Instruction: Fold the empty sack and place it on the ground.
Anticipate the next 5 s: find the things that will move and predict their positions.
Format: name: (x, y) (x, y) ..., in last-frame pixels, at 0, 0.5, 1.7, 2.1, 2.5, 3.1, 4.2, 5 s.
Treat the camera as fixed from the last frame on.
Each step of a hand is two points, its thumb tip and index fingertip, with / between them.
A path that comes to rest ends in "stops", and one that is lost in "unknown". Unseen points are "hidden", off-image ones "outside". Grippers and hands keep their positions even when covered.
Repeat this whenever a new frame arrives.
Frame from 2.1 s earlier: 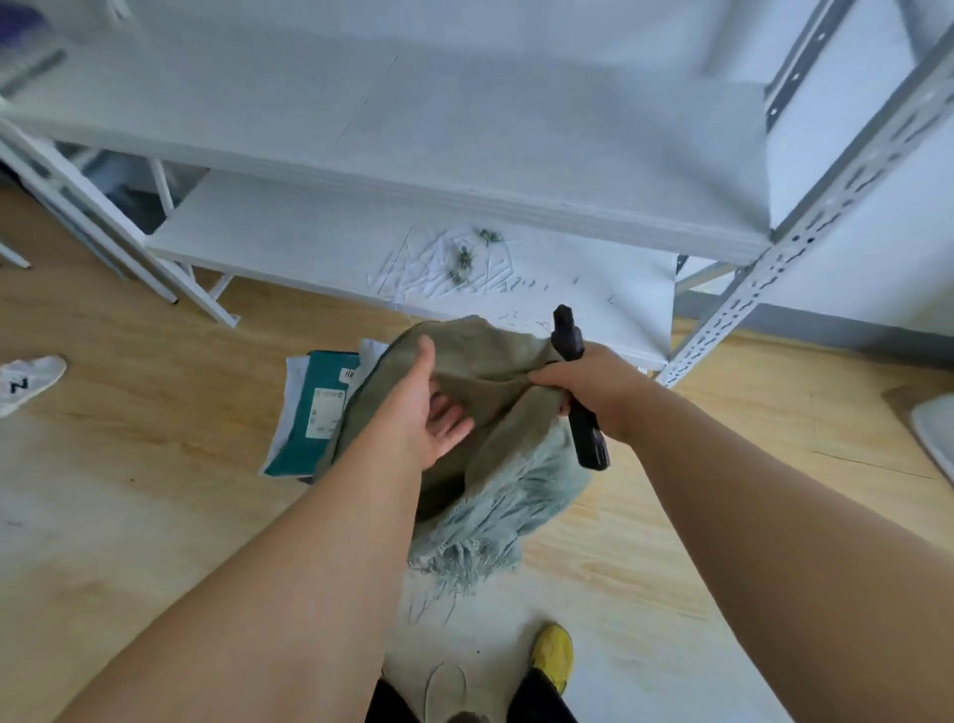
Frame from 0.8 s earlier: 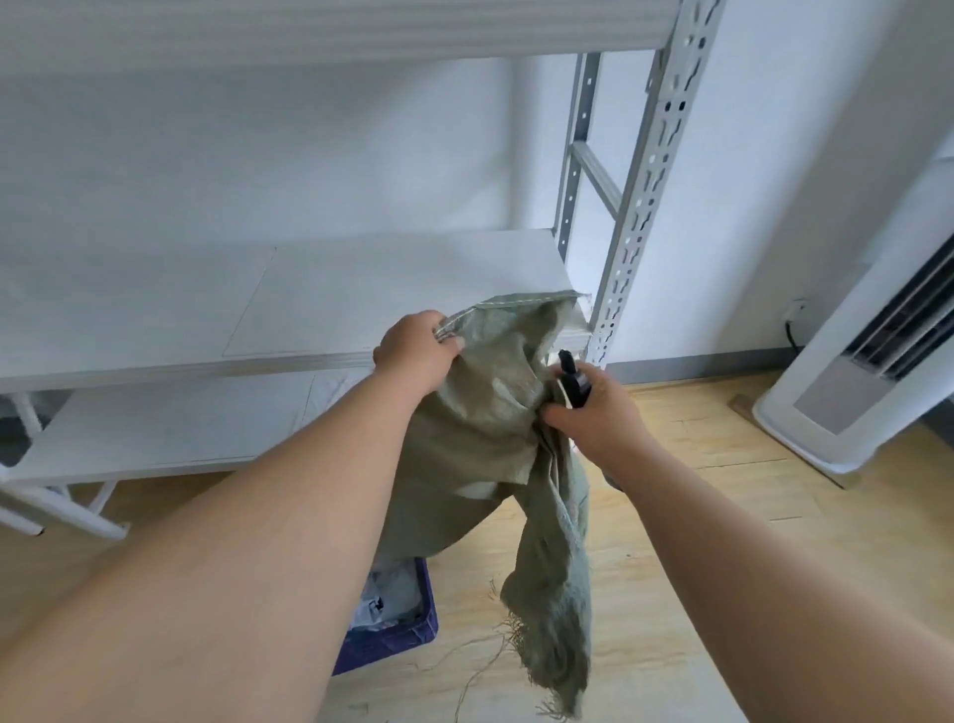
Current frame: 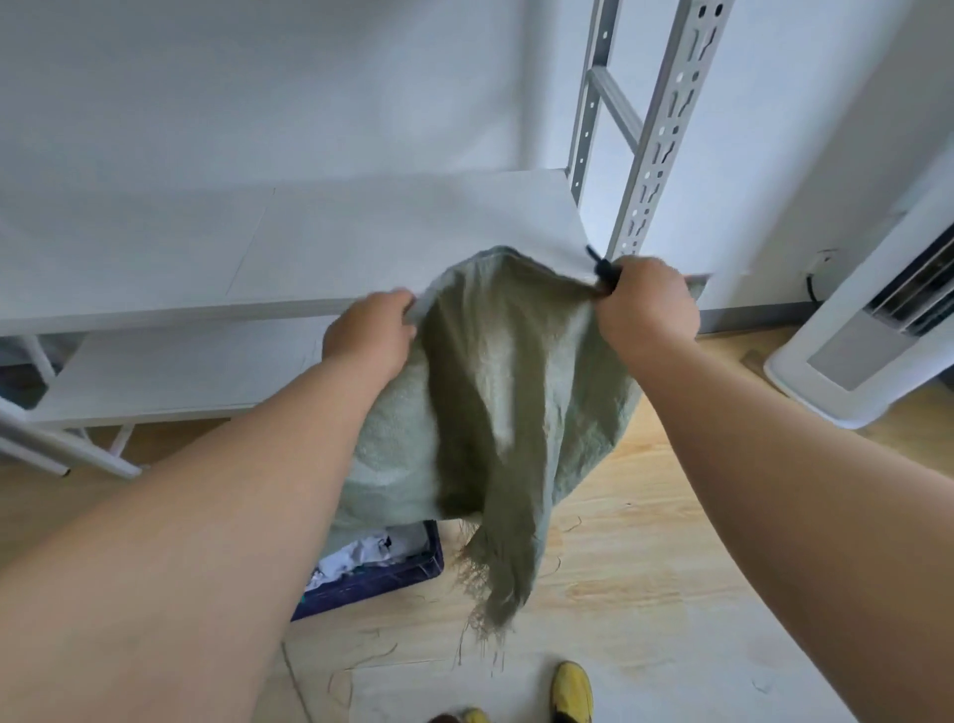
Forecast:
green woven sack: (484, 402) (513, 411) (539, 390) (528, 393) (527, 441) (534, 443) (526, 388) (520, 442)
black utility knife: (608, 273) (741, 291) (622, 353) (595, 330) (599, 372) (604, 340) (539, 316) (608, 420)
left hand: (405, 317)/(403, 315) (381, 331)/(385, 329) (580, 375)/(523, 325) (475, 286)/(469, 279) (545, 331)/(540, 315) (543, 332)/(542, 302) (511, 345)/(522, 335) (471, 387)/(478, 389)
right hand: (626, 287)/(614, 277) (738, 306)/(731, 290) (583, 321)/(594, 331) (544, 314)/(561, 314) (545, 340)/(555, 356) (570, 297)/(575, 304) (483, 317)/(526, 313) (570, 382)/(592, 388)

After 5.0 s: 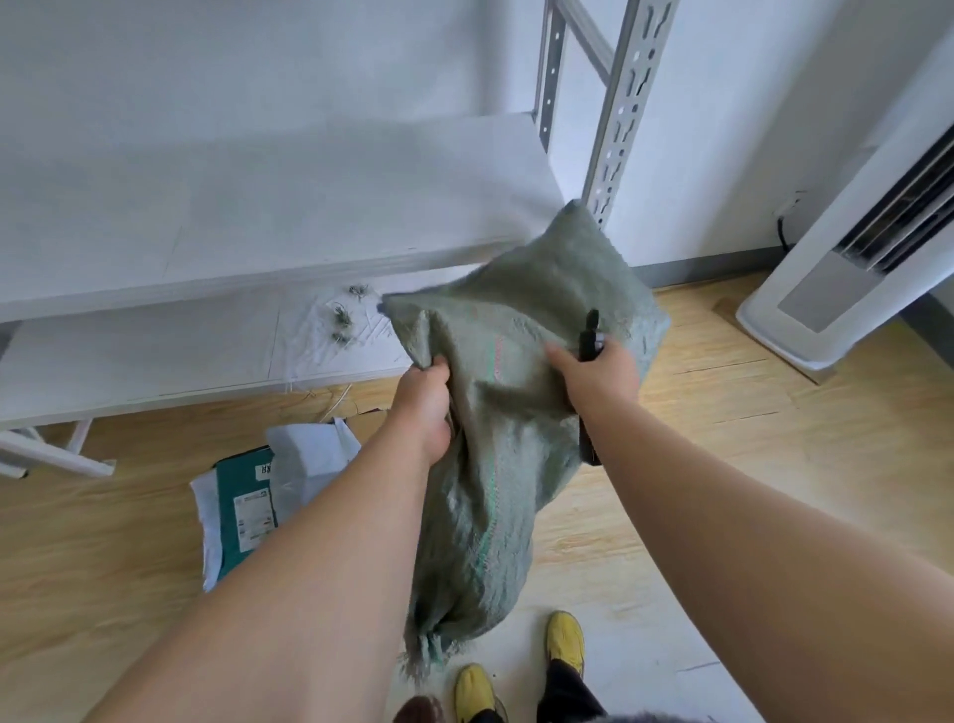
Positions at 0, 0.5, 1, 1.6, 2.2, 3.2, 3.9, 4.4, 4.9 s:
green woven sack: (499, 410) (484, 430) (506, 423) (487, 378) (475, 399) (484, 375) (502, 406) (500, 386) (524, 423)
black utility knife: (590, 380) (619, 420) (630, 379) (650, 353) (651, 363) (651, 328) (579, 294) (564, 307) (568, 384)
left hand: (443, 356)/(452, 357) (423, 358)/(448, 357) (407, 379)/(400, 387) (377, 329)/(367, 316) (380, 318)/(366, 315) (360, 337)/(354, 310) (479, 312)/(468, 313) (467, 303)/(450, 297) (569, 451)/(484, 388)
right hand: (549, 343)/(572, 348) (581, 369)/(604, 382) (586, 340)/(610, 344) (605, 335)/(617, 316) (603, 347)/(619, 336) (608, 319)/(617, 286) (511, 308)/(541, 263) (529, 333)/(548, 324) (536, 329)/(538, 347)

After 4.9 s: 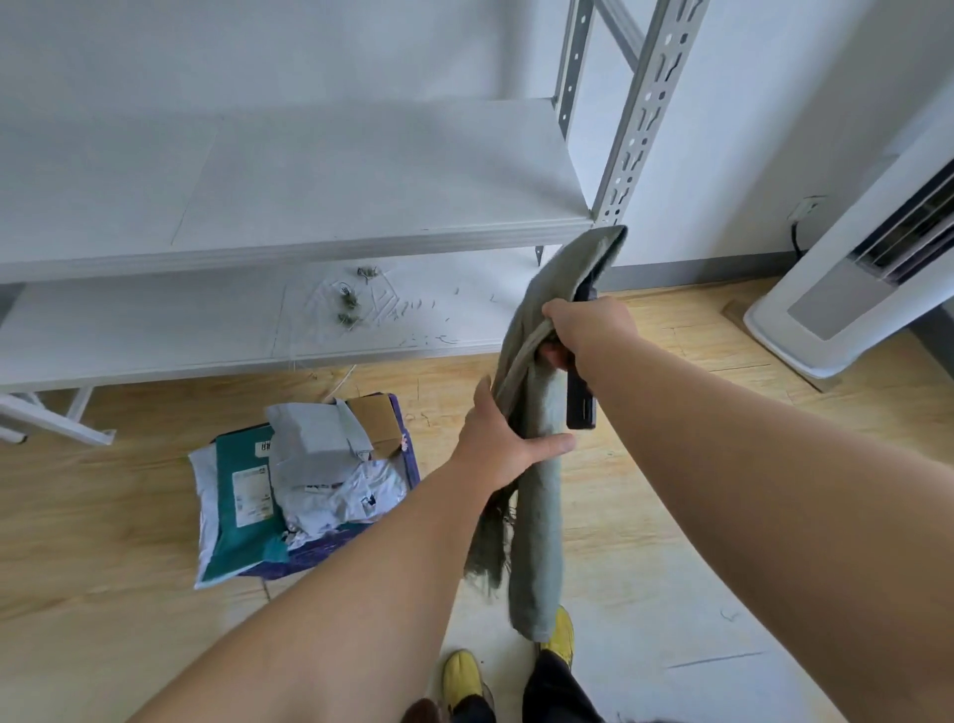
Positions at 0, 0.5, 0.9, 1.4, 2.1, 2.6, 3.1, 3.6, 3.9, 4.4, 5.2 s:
green woven sack: (534, 410) (510, 419) (540, 474) (502, 437) (482, 376) (575, 385) (637, 441) (634, 443) (617, 395) (594, 365) (583, 416)
black utility knife: (581, 373) (558, 344) (524, 337) (529, 362) (640, 399) (769, 421) (831, 333) (752, 295) (723, 275) (686, 312) (706, 300)
left hand: (579, 439)/(494, 373) (486, 417)/(488, 414) (530, 428)/(529, 409) (428, 404)/(465, 343) (460, 324)/(458, 329) (693, 310)/(693, 304) (777, 332)/(803, 333) (688, 302)/(699, 303) (667, 280)/(674, 281) (650, 322)/(641, 306) (694, 281)/(676, 290)
right hand: (552, 315)/(553, 333) (487, 310)/(505, 310) (538, 369)/(522, 355) (557, 365)/(514, 365) (611, 344)/(605, 351) (729, 379)/(713, 364) (824, 352)/(815, 321) (766, 301)/(755, 303) (733, 278)/(722, 279) (691, 314)/(677, 311) (687, 289)/(681, 290)

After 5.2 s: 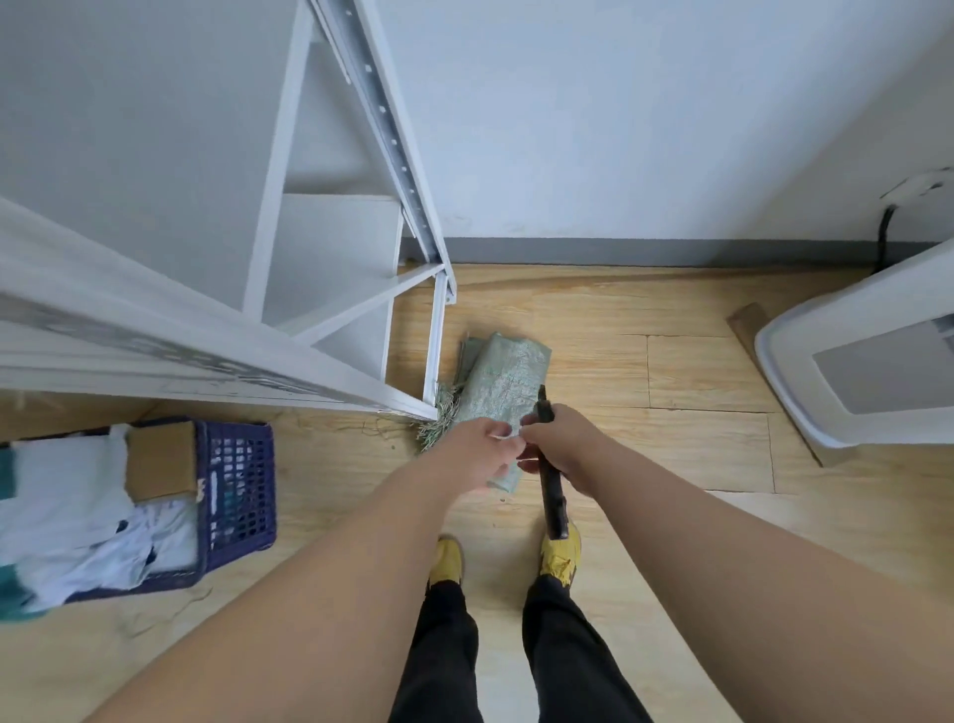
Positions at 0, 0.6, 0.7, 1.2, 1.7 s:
black utility knife: (550, 465) (414, 489) (373, 525) outside (10, 374)
left hand: (522, 441)/(511, 428) (428, 518)/(426, 487) (384, 558)/(391, 523) outside outside
right hand: (522, 439)/(520, 429) (364, 449)/(350, 438) (315, 482)/(310, 474) outside (25, 430)/(79, 381)

